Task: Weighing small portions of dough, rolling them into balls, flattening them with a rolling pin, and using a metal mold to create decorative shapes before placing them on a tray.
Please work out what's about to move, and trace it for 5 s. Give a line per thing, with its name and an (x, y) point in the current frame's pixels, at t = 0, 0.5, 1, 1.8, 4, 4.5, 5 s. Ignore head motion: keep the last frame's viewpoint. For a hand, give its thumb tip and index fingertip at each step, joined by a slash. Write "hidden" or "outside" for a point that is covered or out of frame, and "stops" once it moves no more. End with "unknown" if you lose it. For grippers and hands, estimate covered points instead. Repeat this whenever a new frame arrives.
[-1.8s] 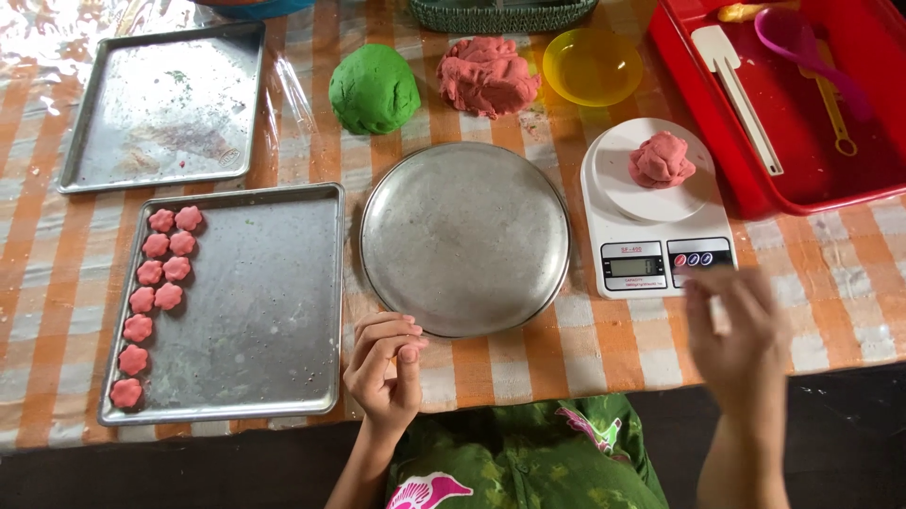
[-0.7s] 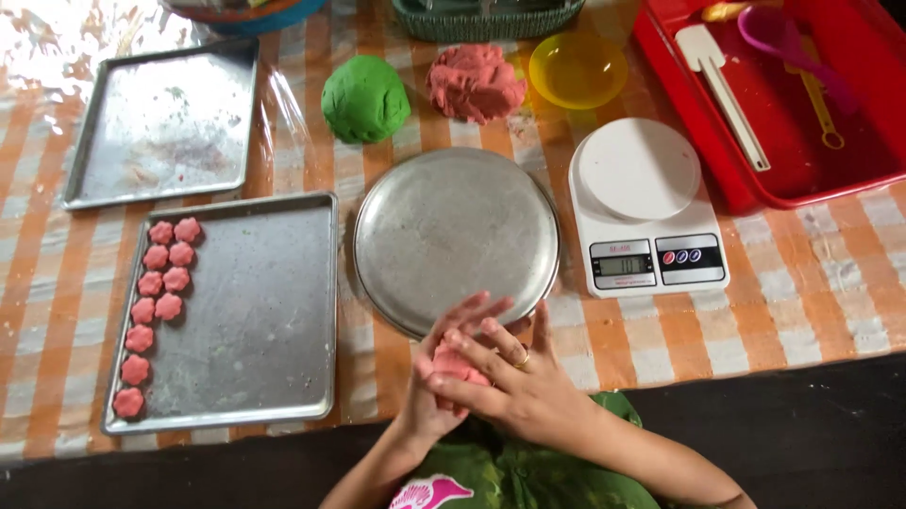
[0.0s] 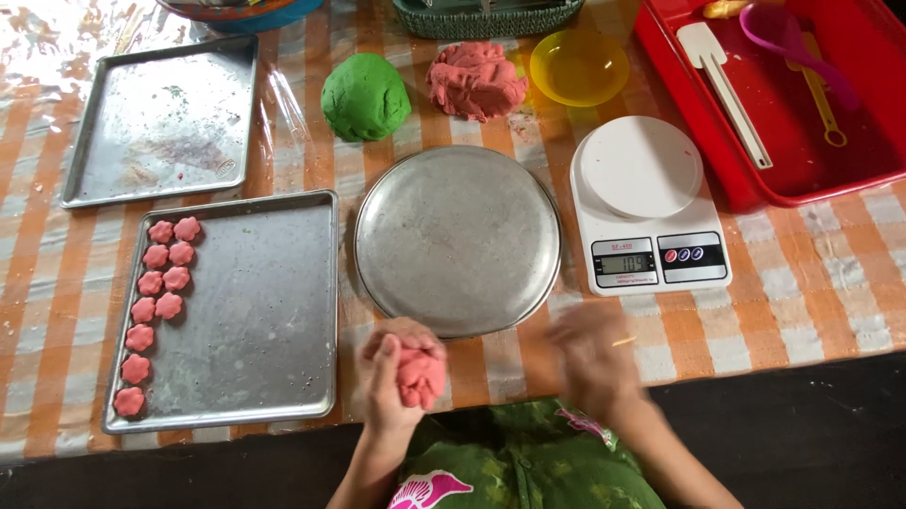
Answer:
small pink dough ball: (418, 376) (398, 371) (397, 371) (399, 370) (527, 384) (501, 382) (527, 389)
left hand: (395, 346)/(421, 350) (374, 340)/(388, 348) (373, 341)/(388, 347) (374, 341)/(389, 349) (498, 421)/(529, 320) (488, 388)/(516, 391) (497, 452)/(562, 367)
right hand: (577, 338)/(587, 316) (703, 292)/(670, 251) (740, 298)/(699, 252) (740, 298)/(705, 254) (528, 340)/(568, 288) (508, 437)/(511, 376) (579, 342)/(552, 322)

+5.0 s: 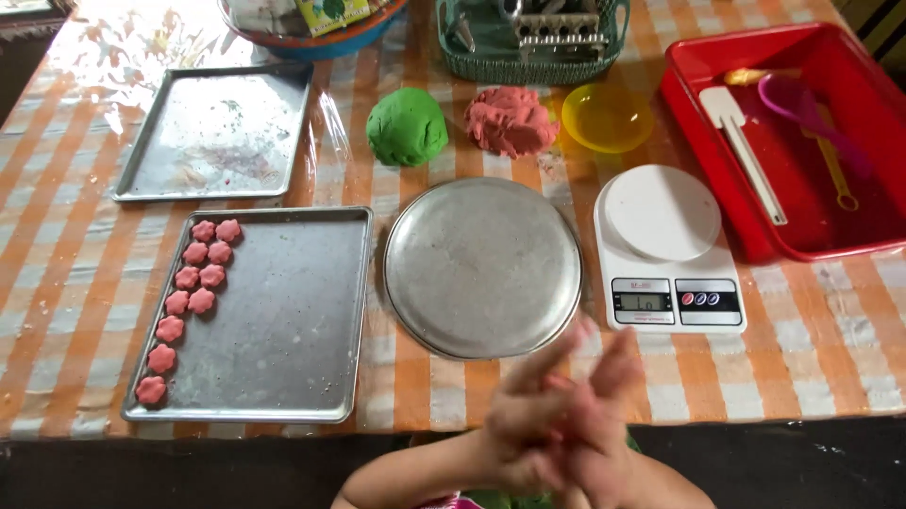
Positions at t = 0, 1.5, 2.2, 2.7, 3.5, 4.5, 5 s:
small pink dough ball: (562, 403) hidden (506, 263) (512, 254) (522, 240) (504, 244) (498, 246)
left hand: (541, 454)/(603, 380) (504, 334)/(449, 278) stops
right hand: (603, 368)/(581, 345) (446, 255)/(449, 213) (490, 279)/(488, 253) (451, 296)/(450, 251) (506, 216)/(503, 206) (493, 197)/(478, 174) (483, 247)/(464, 215)

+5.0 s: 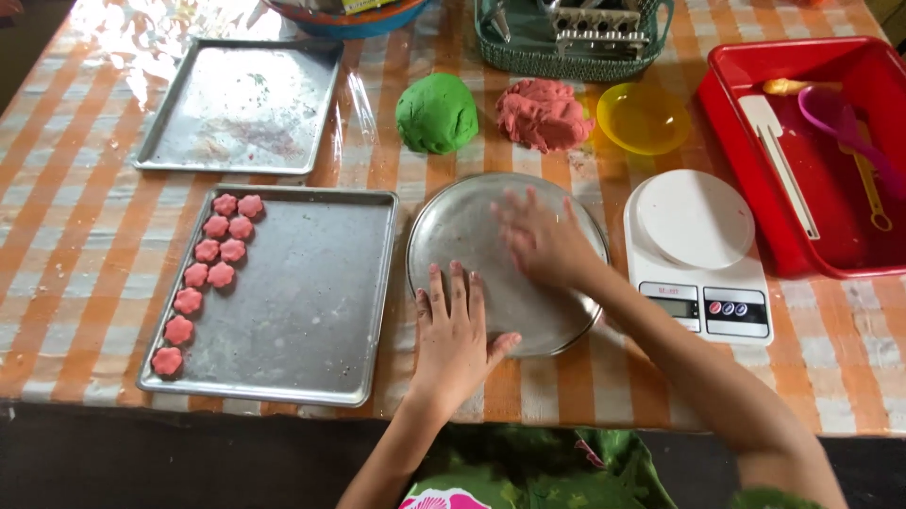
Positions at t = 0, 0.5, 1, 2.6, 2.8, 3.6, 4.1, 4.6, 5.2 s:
small pink dough ball: (521, 245) (523, 296) (515, 238) (543, 234) (542, 234) (538, 233) (535, 233) (516, 244) (516, 240)
right hand: (506, 245)/(489, 211) (513, 304)/(506, 283) (510, 241)/(508, 206) (515, 206)/(522, 158) (450, 226)/(448, 182) (457, 269)/(451, 225) (522, 231)/(516, 206) (507, 250)/(503, 194) (477, 264)/(485, 256)

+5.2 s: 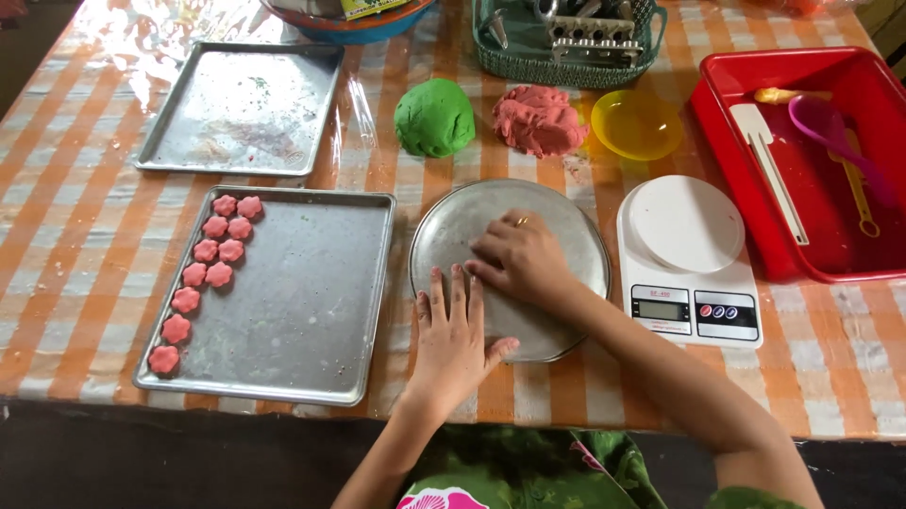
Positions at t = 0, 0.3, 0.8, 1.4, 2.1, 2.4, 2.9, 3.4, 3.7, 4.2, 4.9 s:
small pink dough ball: (511, 242) (511, 240) (512, 246) hidden hidden (514, 242) (530, 239) (528, 240) (527, 240) (526, 241) (527, 253)
right hand: (473, 265)/(482, 257) (508, 195)/(488, 191) (484, 208)/(476, 191) (480, 255)/(472, 217) (502, 298)/(491, 250) (479, 220)/(475, 186) (499, 207)/(501, 178) (489, 233)/(485, 192) (451, 242)/(453, 208) (502, 254)/(504, 236) (455, 239)/(464, 211)

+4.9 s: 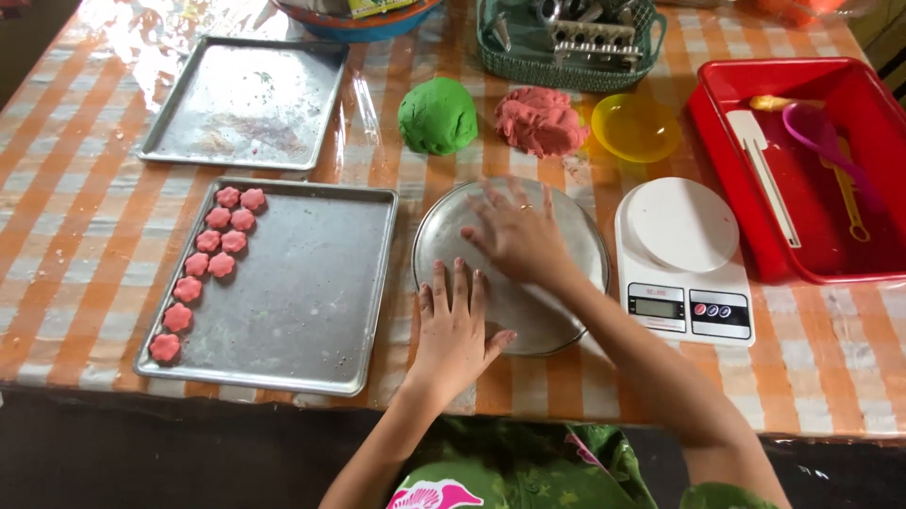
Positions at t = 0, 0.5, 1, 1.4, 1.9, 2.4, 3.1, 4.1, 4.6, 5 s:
small pink dough ball: (531, 247) (531, 255) (524, 254) (518, 255) (511, 257) (538, 274) (618, 149) (587, 126) (600, 128) (596, 175)
left hand: (517, 331)/(478, 275) (518, 330)/(481, 274) (520, 330)/(481, 274) (517, 332)/(481, 275) (518, 332)/(483, 276) (528, 328)/(502, 240) (637, 133)/(646, 60) (620, 124)/(604, 57) (605, 117)/(606, 59) (572, 107)/(606, 44)
right hand: (460, 233)/(469, 207) (526, 234)/(526, 253) (530, 227)/(498, 210) (501, 248)/(480, 208) (483, 199)/(479, 225) (558, 204)/(552, 164) (733, 81)/(707, 2) (675, 125)/(643, 12) (627, 97)/(630, 25) (608, 130)/(681, 41)

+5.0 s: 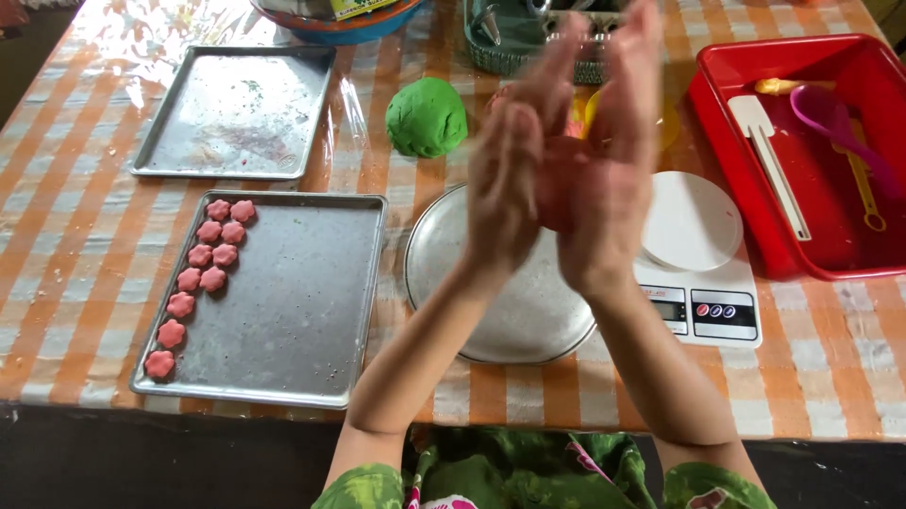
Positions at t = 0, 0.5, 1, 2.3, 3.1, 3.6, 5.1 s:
small pink dough ball: (566, 184) (575, 198) (522, 180) (567, 229) (539, 175) (556, 188) (565, 181)
left hand: (535, 113)/(571, 43) (636, 186)/(618, 145) (456, 92)/(517, 6) (495, 120)/(503, 14) (487, 112)/(550, 132) (532, 207)/(505, 34) (516, 131)/(566, 183)
right hand: (578, 136)/(645, 39) (658, 94)/(523, 71) (563, 133)/(590, 47) (632, 104)/(559, 99) (532, 171)/(546, 58) (607, 141)/(639, 57) (556, 136)/(619, 31)

